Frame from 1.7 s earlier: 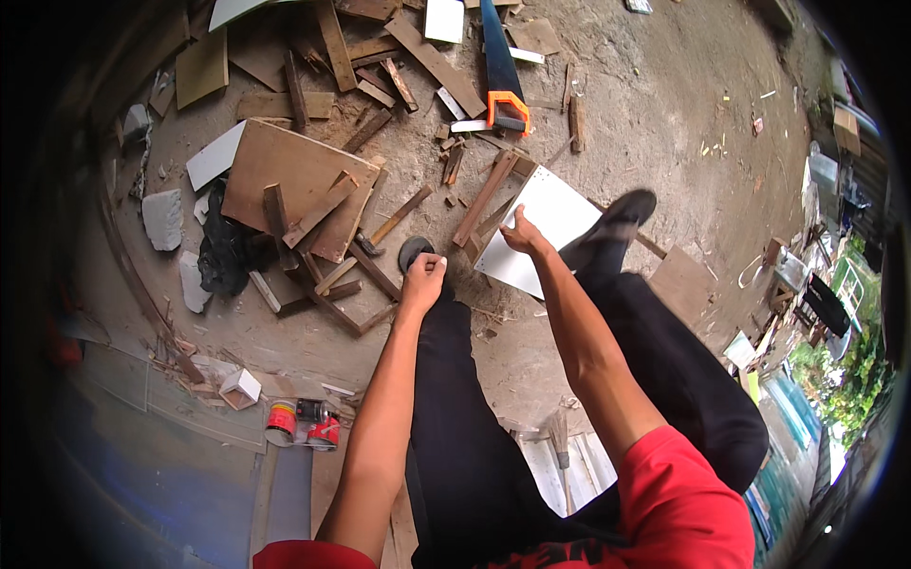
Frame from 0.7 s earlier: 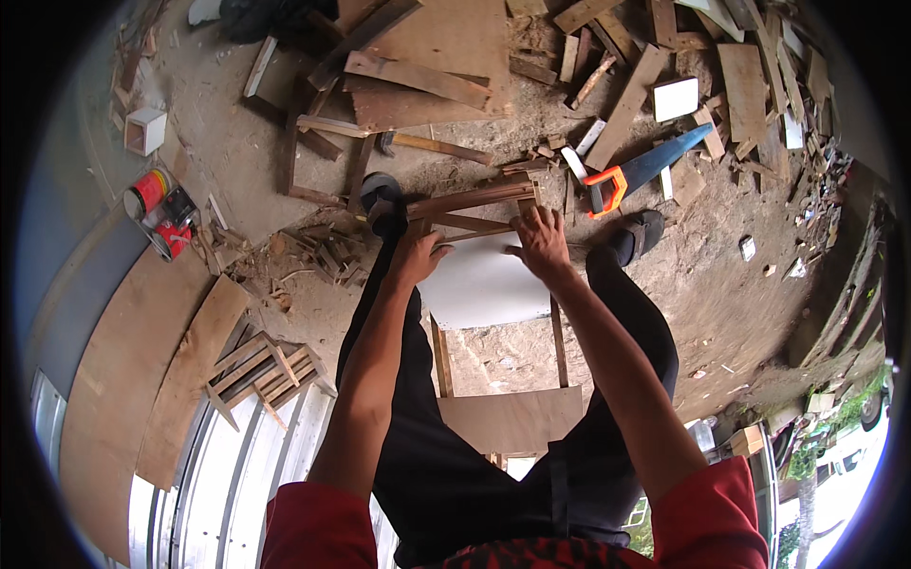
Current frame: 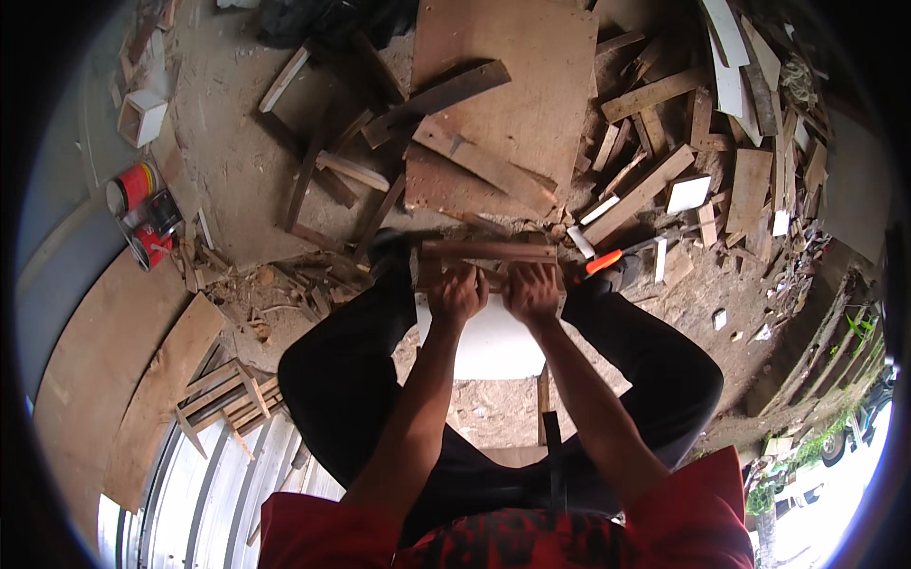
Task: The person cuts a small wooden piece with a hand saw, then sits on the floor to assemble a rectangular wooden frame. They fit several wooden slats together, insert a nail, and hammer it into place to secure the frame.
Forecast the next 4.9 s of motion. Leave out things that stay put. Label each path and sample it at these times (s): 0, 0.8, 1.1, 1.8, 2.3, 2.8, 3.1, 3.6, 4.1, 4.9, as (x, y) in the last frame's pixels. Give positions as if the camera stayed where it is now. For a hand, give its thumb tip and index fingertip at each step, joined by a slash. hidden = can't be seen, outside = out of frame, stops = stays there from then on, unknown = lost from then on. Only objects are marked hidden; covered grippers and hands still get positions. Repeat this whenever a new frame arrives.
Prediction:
pair of short wooden slats: (484, 165) (484, 165) (484, 165) (471, 128) (478, 245) (486, 244) (483, 241) (457, 265) (460, 284) (468, 284)
left hand: (481, 276)/(472, 275) (483, 254)/(484, 246) (468, 199)/(463, 192) (430, 134)/(414, 107) (469, 214)/(473, 179) (477, 173)/(476, 176) (427, 158)/(436, 167) (412, 164)/(422, 177) (441, 183)/(453, 180) (487, 331)/(489, 274)
right hand: (510, 280)/(517, 274) (487, 253)/(495, 252) (523, 213)/(540, 206) (513, 162)/(524, 124) (488, 283)/(498, 229) (564, 264)/(501, 238) (588, 268)/(527, 243) (508, 324)/(511, 310) (500, 347)/(502, 333) (459, 309)/(490, 245)

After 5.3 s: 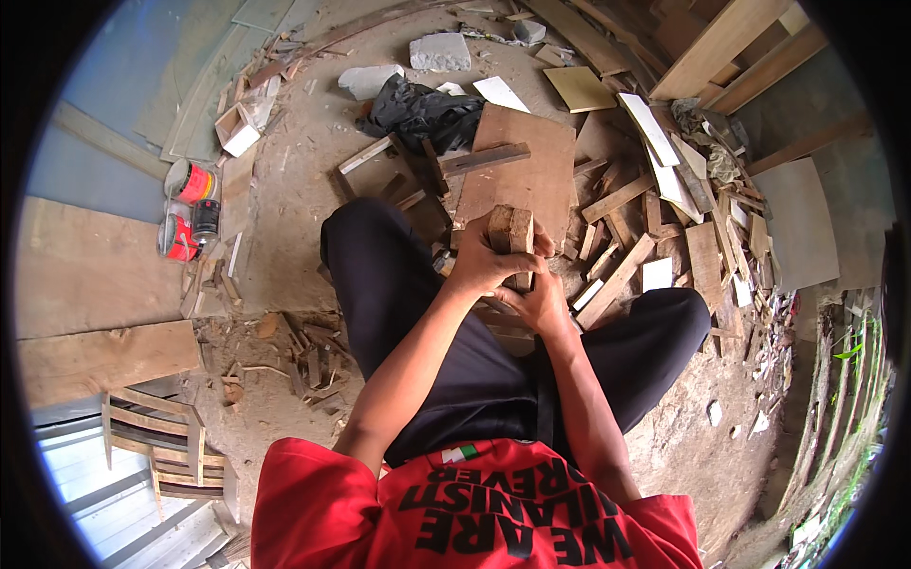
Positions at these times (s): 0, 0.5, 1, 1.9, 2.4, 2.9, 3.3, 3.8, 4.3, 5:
pair of short wooden slats: (512, 242) (522, 233) (542, 247) (537, 244) (504, 251) (503, 192) (513, 205) stops
wooden frame with crossbars: (407, 201) (407, 201) (407, 201) (407, 201) (407, 201) (407, 201) (407, 201) (407, 201) (369, 256) (343, 190)
left hand: (544, 265)/(537, 232) (542, 246)/(528, 228) (553, 263)/(537, 238) (536, 252)/(526, 231) (510, 211)/(502, 210) (409, 153)/(413, 155) (398, 180)/(389, 187) (373, 258)/(361, 267) (249, 195)/(257, 196) (209, 230)/(215, 225)
right hand: (490, 294)/(527, 237) (523, 284)/(541, 226) (551, 257)/(557, 230) (551, 253)/(559, 242) (530, 256)/(551, 236) (515, 229)/(541, 209) (510, 220)/(529, 179) (436, 292)/(434, 273) (417, 260)/(420, 242) (374, 206)/(397, 211)

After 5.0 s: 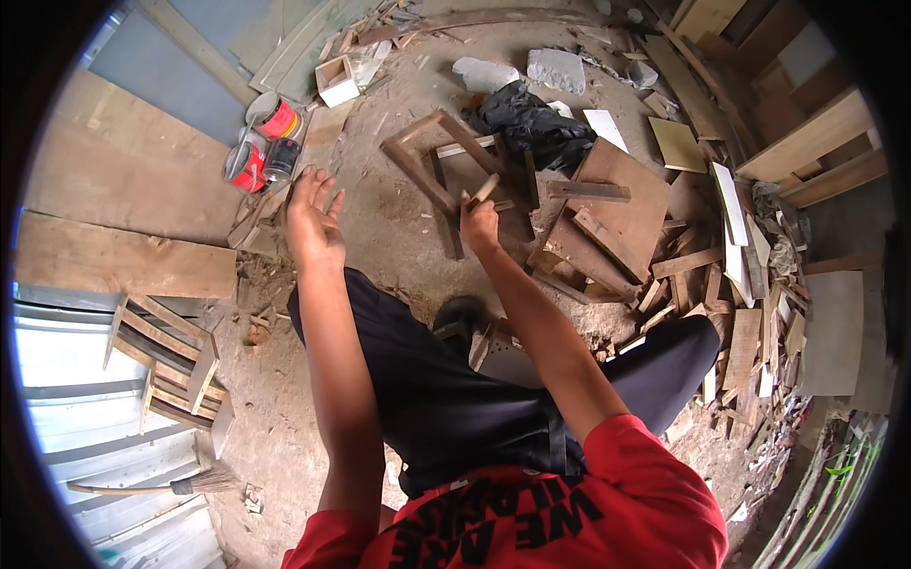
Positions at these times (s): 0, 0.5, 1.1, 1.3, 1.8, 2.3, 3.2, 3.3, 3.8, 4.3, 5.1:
pair of short wooden slats: (608, 245) (608, 245) (608, 245) (608, 245) (608, 245) (608, 245) (608, 245) (608, 245) (608, 245) (608, 245) (587, 203)
wooden frame with crossbars: (444, 171) (474, 174) (467, 178) (463, 177) (471, 127) (586, 83) (662, 156) (659, 152) (647, 132) (662, 149) (497, 47)
wooden frame with crossbars: (480, 174) (480, 174) (469, 184) (467, 184) (475, 135) (606, 94) (676, 168) (672, 164) (659, 148) (675, 156) (502, 55)
left hand: (307, 166)/(312, 163) (322, 129)/(332, 123) (327, 132)/(335, 129) (331, 111)/(339, 109) (359, 101)/(358, 108) (503, 116)/(508, 120) (589, 172)/(585, 157) (592, 171)/(586, 159) (588, 183)/(588, 155) (610, 161)/(595, 141) (461, 93)/(463, 96)
right hand: (464, 195)/(484, 206) (463, 220)/(484, 209) (506, 224)/(527, 212) (497, 224)/(515, 219) (523, 175)/(536, 173) (630, 184)/(651, 163) (662, 239)/(688, 222) (667, 238)/(692, 220) (675, 223)/(705, 192) (699, 152)/(705, 160) (582, 221)/(594, 192)

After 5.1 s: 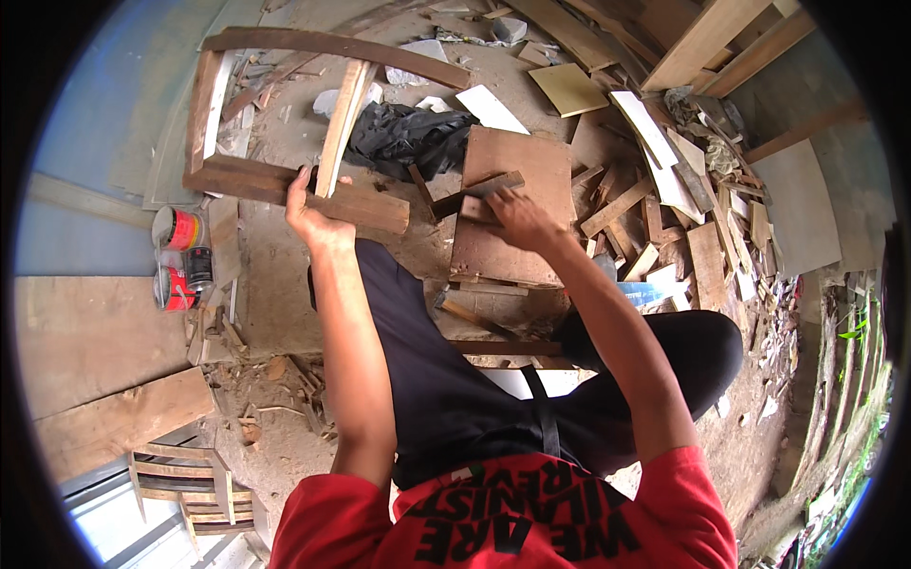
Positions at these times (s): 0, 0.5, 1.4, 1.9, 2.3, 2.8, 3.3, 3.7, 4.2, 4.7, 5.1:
pair of short wooden slats: (480, 212) (454, 208) (390, 234) stops
dark wooden slat: (477, 192) (462, 199) (418, 252) (418, 252) (418, 252) (418, 252) hidden hidden hidden hidden hidden
wooden frame with crossbars: (299, 121) (243, 200) (251, 237) (376, 177) (502, 184) (508, 193) stops
wooden frame with crossbars: (306, 129) (253, 207) (256, 242) (381, 185) (503, 191) (507, 200) stops
left hand: (301, 173)/(307, 170) (247, 263)/(254, 251) (260, 291)/(247, 281) (348, 224)/(343, 217) (460, 186)/(455, 193) (470, 192)/(461, 186) (471, 188)/(461, 181) (469, 198)/(458, 190) (465, 196)/(450, 187) (467, 193)/(454, 184) (465, 194)/(457, 183)
right hand: (484, 228)/(487, 192) (465, 223)/(477, 192) (431, 155)/(438, 143) (457, 199)/(468, 189) (541, 230)/(548, 227) (558, 221)/(568, 219) (565, 219)/(573, 221) (562, 215)/(566, 221) stops

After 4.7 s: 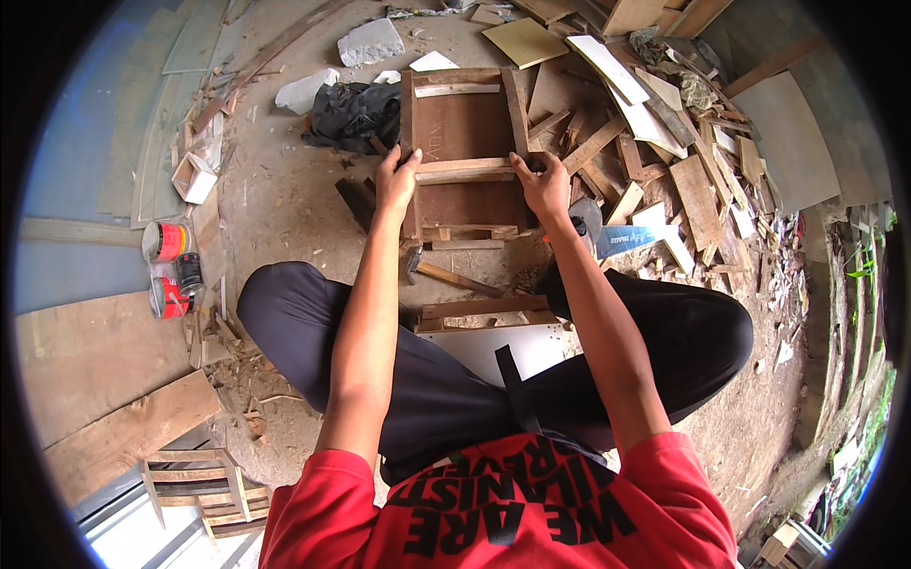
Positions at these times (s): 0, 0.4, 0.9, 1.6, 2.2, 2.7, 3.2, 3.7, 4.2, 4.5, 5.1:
wooden frame with crossbars: (463, 144) (458, 144) (456, 146) (460, 148) (454, 144) (455, 146) (464, 145) (462, 146) (460, 145) (462, 137) (443, 82)
left hand: (417, 150)/(406, 145) (415, 151)/(408, 144) (412, 154)/(407, 148) (418, 154)/(399, 147) (412, 155)/(402, 147) (410, 155)/(399, 149) (422, 157)/(396, 149) (419, 158)/(405, 148) (419, 154)/(409, 166) (420, 147)/(408, 147) (375, 120)/(381, 104)
right hand: (513, 157)/(528, 160) (512, 156)/(528, 158) (510, 157)/(524, 160) (510, 157)/(525, 159) (511, 158)/(526, 161) (511, 156)/(526, 159) (511, 155)/(523, 154) (511, 159)/(527, 155) (505, 160)/(519, 159) (515, 153)/(526, 148) (551, 96)/(532, 100)

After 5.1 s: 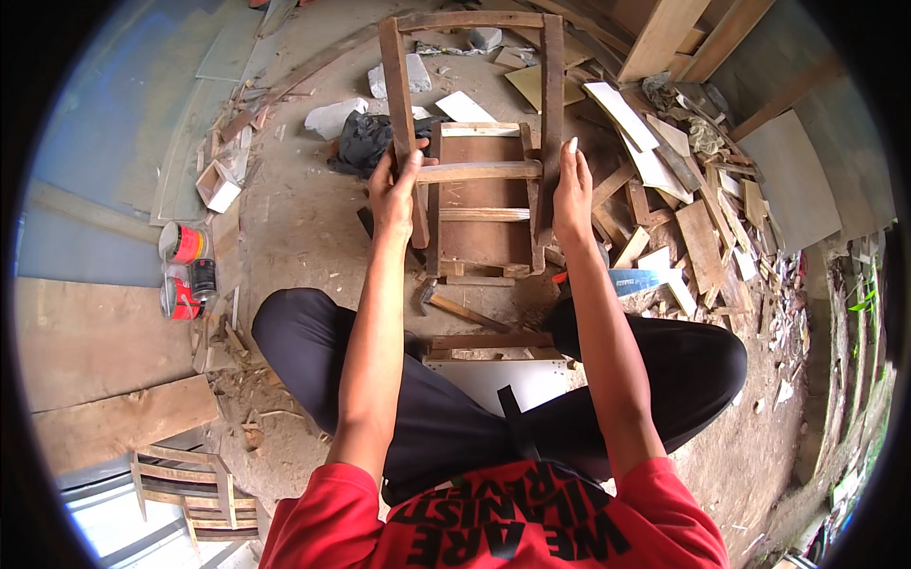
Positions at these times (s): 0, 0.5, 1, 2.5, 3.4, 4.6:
pair of short wooden slats: (367, 222) (367, 222) (367, 222) (367, 222) hidden (386, 233)
wooden frame with crossbars: (475, 125) (444, 122) (392, 147) (295, 262) (257, 277) (276, 279)
wooden frame with crossbars: (484, 195) (484, 195) (484, 195) (490, 191) (352, 221) (288, 261)
left hand: (411, 154)/(417, 140) (320, 160)/(376, 152) (294, 169)/(337, 180) (274, 244)/(282, 260) (250, 244)/(254, 266) (247, 201)/(272, 211)
right hand: (571, 145)/(553, 148) (582, 144)/(527, 143) (492, 134)/(470, 161) (430, 217)/(458, 186) (354, 226)/(365, 217) (384, 267)/(398, 255)

